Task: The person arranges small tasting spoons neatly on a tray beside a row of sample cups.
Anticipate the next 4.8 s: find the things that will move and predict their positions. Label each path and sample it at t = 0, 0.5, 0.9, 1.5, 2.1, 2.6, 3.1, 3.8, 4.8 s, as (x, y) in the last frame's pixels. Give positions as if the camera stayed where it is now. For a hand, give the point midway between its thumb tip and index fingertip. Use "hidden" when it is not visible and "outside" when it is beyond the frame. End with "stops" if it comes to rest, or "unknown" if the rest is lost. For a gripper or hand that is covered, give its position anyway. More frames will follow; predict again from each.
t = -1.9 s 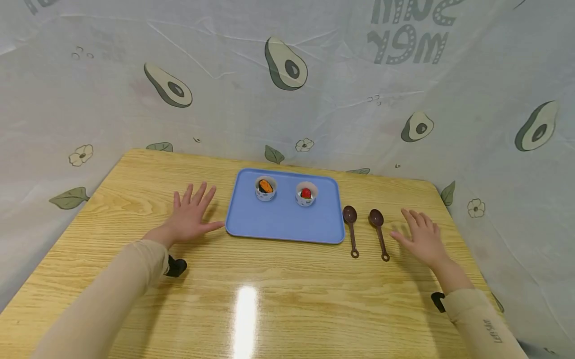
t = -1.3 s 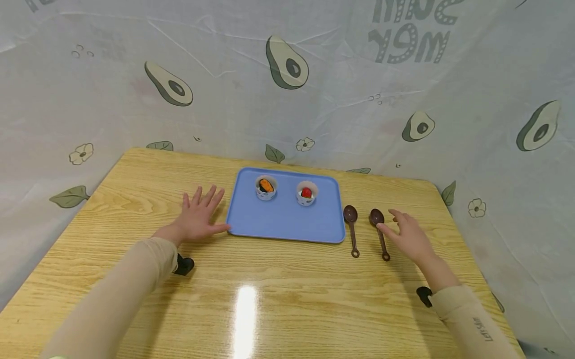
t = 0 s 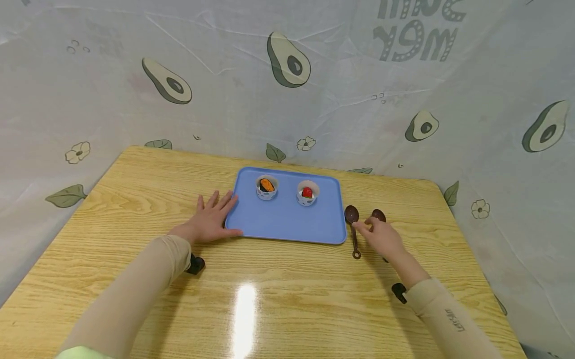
dark brown spoon: (353, 227) (353, 227) (354, 228) (352, 228) (352, 225) (351, 222) (348, 218) (342, 214) (324, 205)
right hand: (353, 223) (348, 229) (347, 231) (345, 229) (344, 226) (342, 223) (339, 220) (335, 215) (316, 207)

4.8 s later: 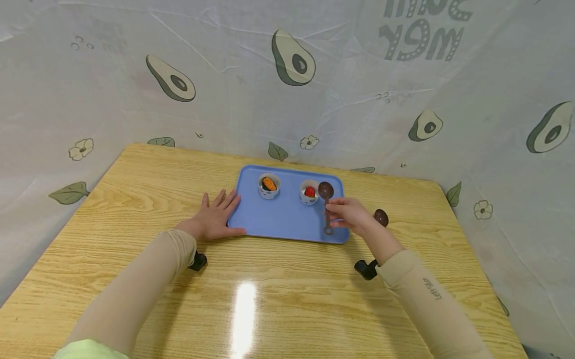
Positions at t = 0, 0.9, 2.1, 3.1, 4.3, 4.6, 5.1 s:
dark brown spoon: (327, 204) (300, 200) (288, 207) stops
right hand: (319, 206) (294, 200) (282, 206) (281, 209) (281, 210) (287, 204) (319, 195)

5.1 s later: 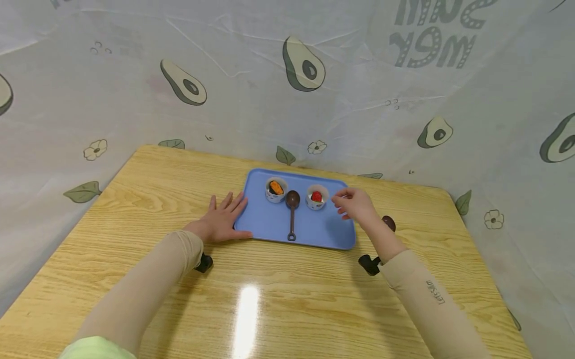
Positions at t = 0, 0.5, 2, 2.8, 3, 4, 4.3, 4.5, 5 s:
dark brown spoon: (392, 237) (392, 237) (392, 237) (388, 238) (386, 237) (380, 231) (378, 228) (377, 226) (371, 222)
right hand: (326, 199) (361, 208) (386, 236) (381, 238) (378, 237) (371, 228) (369, 227) (368, 224) (362, 220)

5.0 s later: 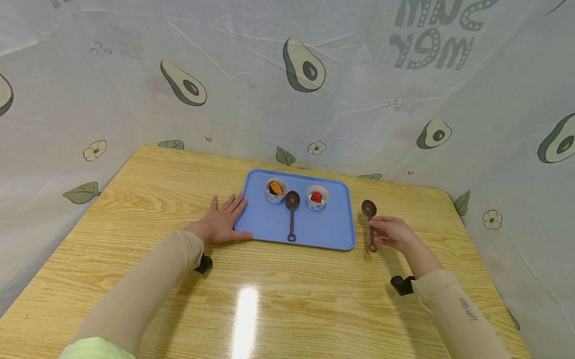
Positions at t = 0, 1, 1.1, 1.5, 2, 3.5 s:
dark brown spoon: (371, 222) (355, 218) (353, 218) (348, 218) (341, 217) hidden
right hand: (362, 221) (346, 217) (345, 217) (339, 217) (333, 216) unknown

